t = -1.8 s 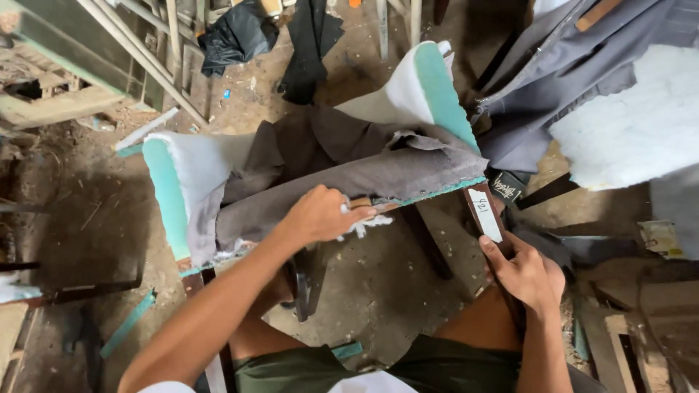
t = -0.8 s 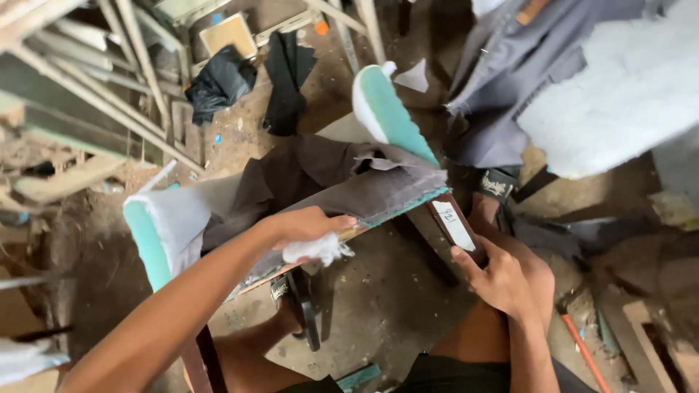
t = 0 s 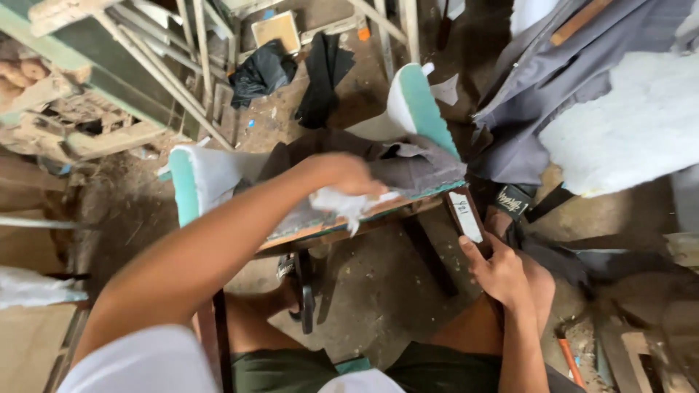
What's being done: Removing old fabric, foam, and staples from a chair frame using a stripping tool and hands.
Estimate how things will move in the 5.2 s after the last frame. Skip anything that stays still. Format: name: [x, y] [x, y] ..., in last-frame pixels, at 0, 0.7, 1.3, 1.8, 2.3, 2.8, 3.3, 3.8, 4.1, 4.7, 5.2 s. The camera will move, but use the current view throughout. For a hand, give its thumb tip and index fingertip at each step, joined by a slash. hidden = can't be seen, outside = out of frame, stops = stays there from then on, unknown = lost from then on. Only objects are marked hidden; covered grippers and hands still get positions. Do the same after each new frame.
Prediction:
wooden chair with gray fabric and teal foam: [322, 186] [319, 182] [318, 176] [331, 168] [351, 199] [322, 183] [327, 172] [327, 176] [328, 176] [331, 181] [323, 193]
stripping tool with white-padded wooden handle: [355, 199] [366, 203] [372, 203] [386, 192] [410, 165] [368, 203] [358, 196] [372, 200] [372, 207] [375, 211] [455, 172]
left hand: [390, 196]/[358, 192] [365, 206]/[346, 219] [374, 201]/[363, 222] [398, 207]/[374, 203] [441, 175]/[432, 162] [371, 205]/[347, 217] [364, 199]/[328, 207] [381, 204]/[346, 215] [368, 200]/[342, 222] [373, 200]/[345, 221] [512, 187]/[496, 178]
right hand: [460, 237]/[473, 240] [456, 235]/[466, 257] [460, 233]/[467, 247] [460, 233]/[477, 232] [469, 233]/[482, 236] [467, 232]/[482, 233] [462, 236]/[473, 241] [465, 230]/[478, 240] [468, 236]/[482, 234] [465, 236]/[481, 236] [472, 243]/[484, 248]

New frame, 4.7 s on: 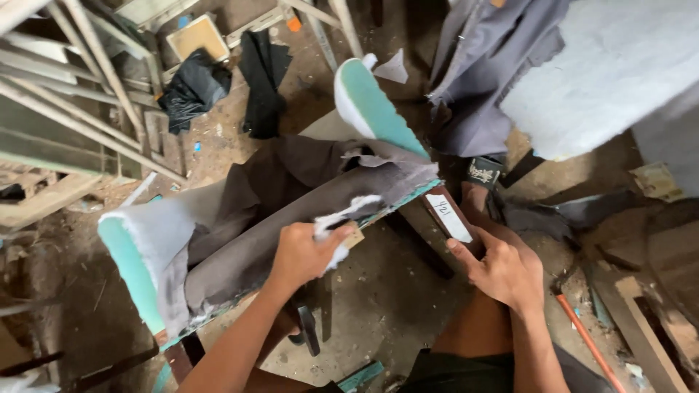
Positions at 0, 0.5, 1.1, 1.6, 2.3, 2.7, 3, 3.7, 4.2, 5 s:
wooden chair with gray fabric and teal foam: [289, 213] [285, 223] [258, 257] [258, 257] [258, 257] [258, 257] [258, 257] [258, 257] [258, 257] [255, 240]
stripping tool with white-padded wooden handle: [347, 234] [424, 171] [356, 333] [360, 319] [283, 327] [285, 325] [291, 350] [289, 362] [464, 295] [442, 254]
left hand: [342, 223]/[317, 252] [488, 176]/[468, 169] [351, 358]/[360, 349] [305, 346]/[292, 340] [250, 289]/[285, 308] [249, 294]/[282, 314] [258, 312]/[295, 331] [254, 325]/[289, 335] [402, 248]/[404, 226] [362, 215]/[357, 233]
right hand: [450, 238]/[465, 230] [457, 240]/[470, 239] [368, 329]/[350, 319] [366, 327]/[350, 320] [346, 356]/[317, 333] [320, 347]/[340, 357] outside/[285, 344] outside/[299, 355] [454, 317]/[460, 292] [444, 272]/[447, 237]

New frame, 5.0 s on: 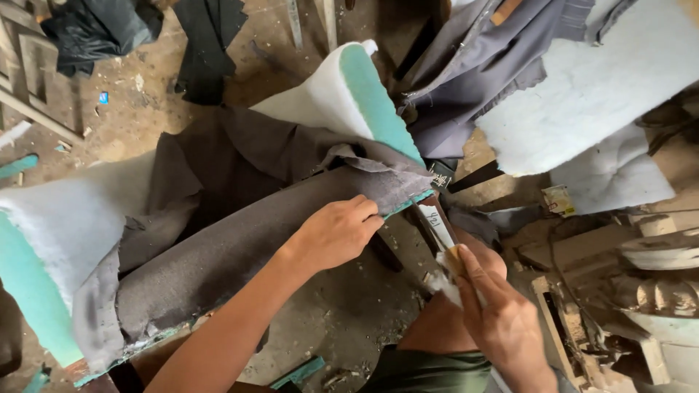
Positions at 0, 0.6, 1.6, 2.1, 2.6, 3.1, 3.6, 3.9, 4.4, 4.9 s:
wooden chair with gray fabric and teal foam: [246, 240] [240, 238] [294, 229] [292, 220] [277, 224] [246, 202] [231, 205] [229, 204] [240, 201] [251, 198]
stripping tool with white-padded wooden handle: [455, 264] [453, 288] [483, 277] [477, 275] [462, 261] [455, 248] [443, 250] [444, 248] [473, 244] [481, 226]
left hand: [363, 217]/[358, 236] [394, 212]/[393, 214] [419, 186]/[416, 203] [422, 169]/[416, 180] [425, 169]/[400, 163] [375, 187]/[360, 161] [368, 184]/[359, 159] [377, 227]/[328, 157] [379, 230]/[334, 202] [380, 219]/[327, 201]
right hand: [457, 283]/[462, 248] [461, 305]/[464, 271] [488, 297]/[499, 273] [486, 298]/[488, 273] [464, 281]/[474, 248] [468, 283]/[457, 232] [437, 268]/[448, 235] [449, 270]/[446, 234] [498, 257]/[473, 220] [498, 240]/[479, 207]

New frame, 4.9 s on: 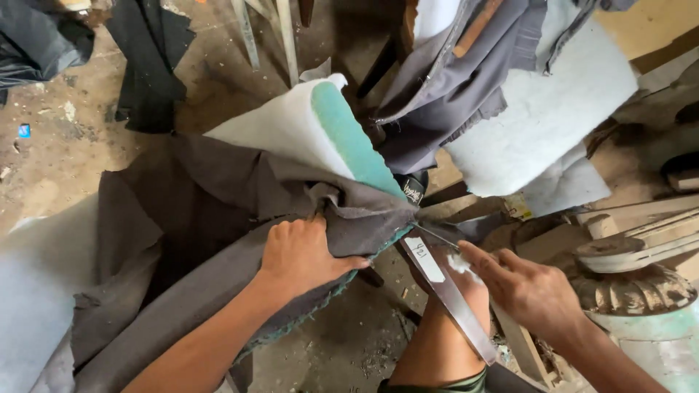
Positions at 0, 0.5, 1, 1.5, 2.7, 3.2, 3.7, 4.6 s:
wooden chair with gray fabric and teal foam: [229, 262] [237, 257] [233, 258] [236, 252] [225, 259] [227, 254] [225, 252] [224, 249]
stripping tool with white-padded wooden handle: [467, 260] [457, 246] [471, 255] [469, 258] [467, 264] [467, 254] [468, 255] [459, 249]
left hand: [367, 261]/[310, 247] [362, 243]/[301, 240] [341, 207]/[301, 224] [342, 212]/[324, 231] [341, 213]/[330, 230] [336, 207]/[313, 219] [362, 237]/[316, 228] [335, 211]/[312, 239]
right hand: [485, 272]/[465, 242] [463, 259]/[458, 227] [495, 278]/[469, 239] [477, 260]/[466, 235] [497, 288]/[466, 244] [485, 269]/[470, 239] [498, 287]/[464, 234] [469, 271]/[455, 230]

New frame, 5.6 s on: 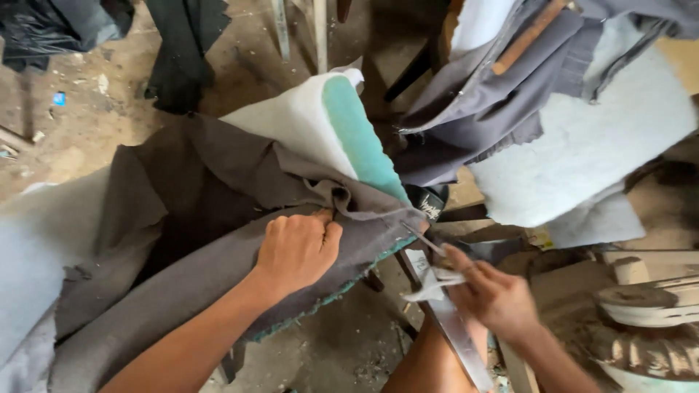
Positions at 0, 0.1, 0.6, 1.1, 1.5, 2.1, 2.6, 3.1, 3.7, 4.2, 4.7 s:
wooden chair with gray fabric and teal foam: [224, 257] [222, 252] [215, 268] [228, 268] [247, 271] [218, 269] [213, 251] [220, 253] stops
stripping tool with white-padded wooden handle: [452, 267] [455, 271] [440, 323] [453, 330] [450, 337] [441, 313] [444, 309] [425, 319] [407, 314] [395, 308] [384, 300]
left hand: [322, 227]/[312, 245] [327, 221]/[310, 245] [371, 282]/[363, 261] [387, 247]/[381, 258] [388, 246]/[387, 250] [335, 183]/[319, 200] [330, 67]/[336, 88] [332, 65]/[318, 81] [335, 69]/[316, 82] [330, 67]/[317, 85] [327, 63]/[332, 95]
right hand: [455, 277]/[447, 249] [460, 286]/[455, 252] [442, 357]/[448, 312] [460, 358]/[460, 319] [457, 364]/[462, 329] [443, 338]/[448, 294] [453, 332]/[447, 285] [434, 335]/[436, 298] [419, 340]/[423, 304] [393, 321]/[411, 299] [381, 312]/[391, 288]

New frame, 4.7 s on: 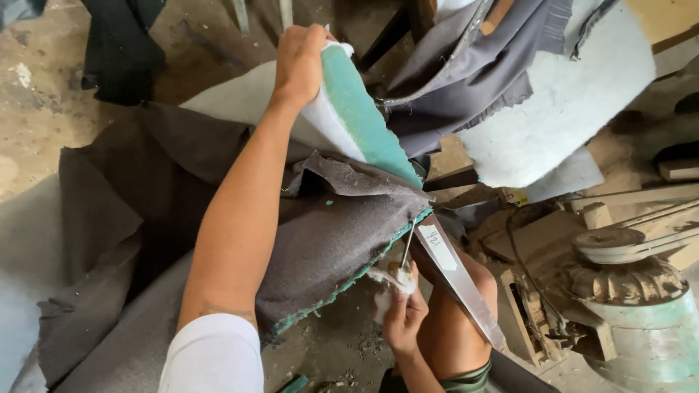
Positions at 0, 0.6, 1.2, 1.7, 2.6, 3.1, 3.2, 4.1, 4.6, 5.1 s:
stripping tool with white-padded wooden handle: [401, 278] [409, 296] [417, 297] [423, 288] [416, 273] [462, 293] [454, 288] [434, 290] [444, 291] [453, 290]
right hand: [400, 290]/[406, 265] [403, 302]/[393, 281] [421, 310]/[419, 297] [414, 315]/[437, 278] [416, 292]/[425, 265] [471, 313]/[476, 276] [464, 309]/[468, 271] [438, 310]/[449, 274] [450, 313]/[454, 274] [461, 312]/[464, 270]

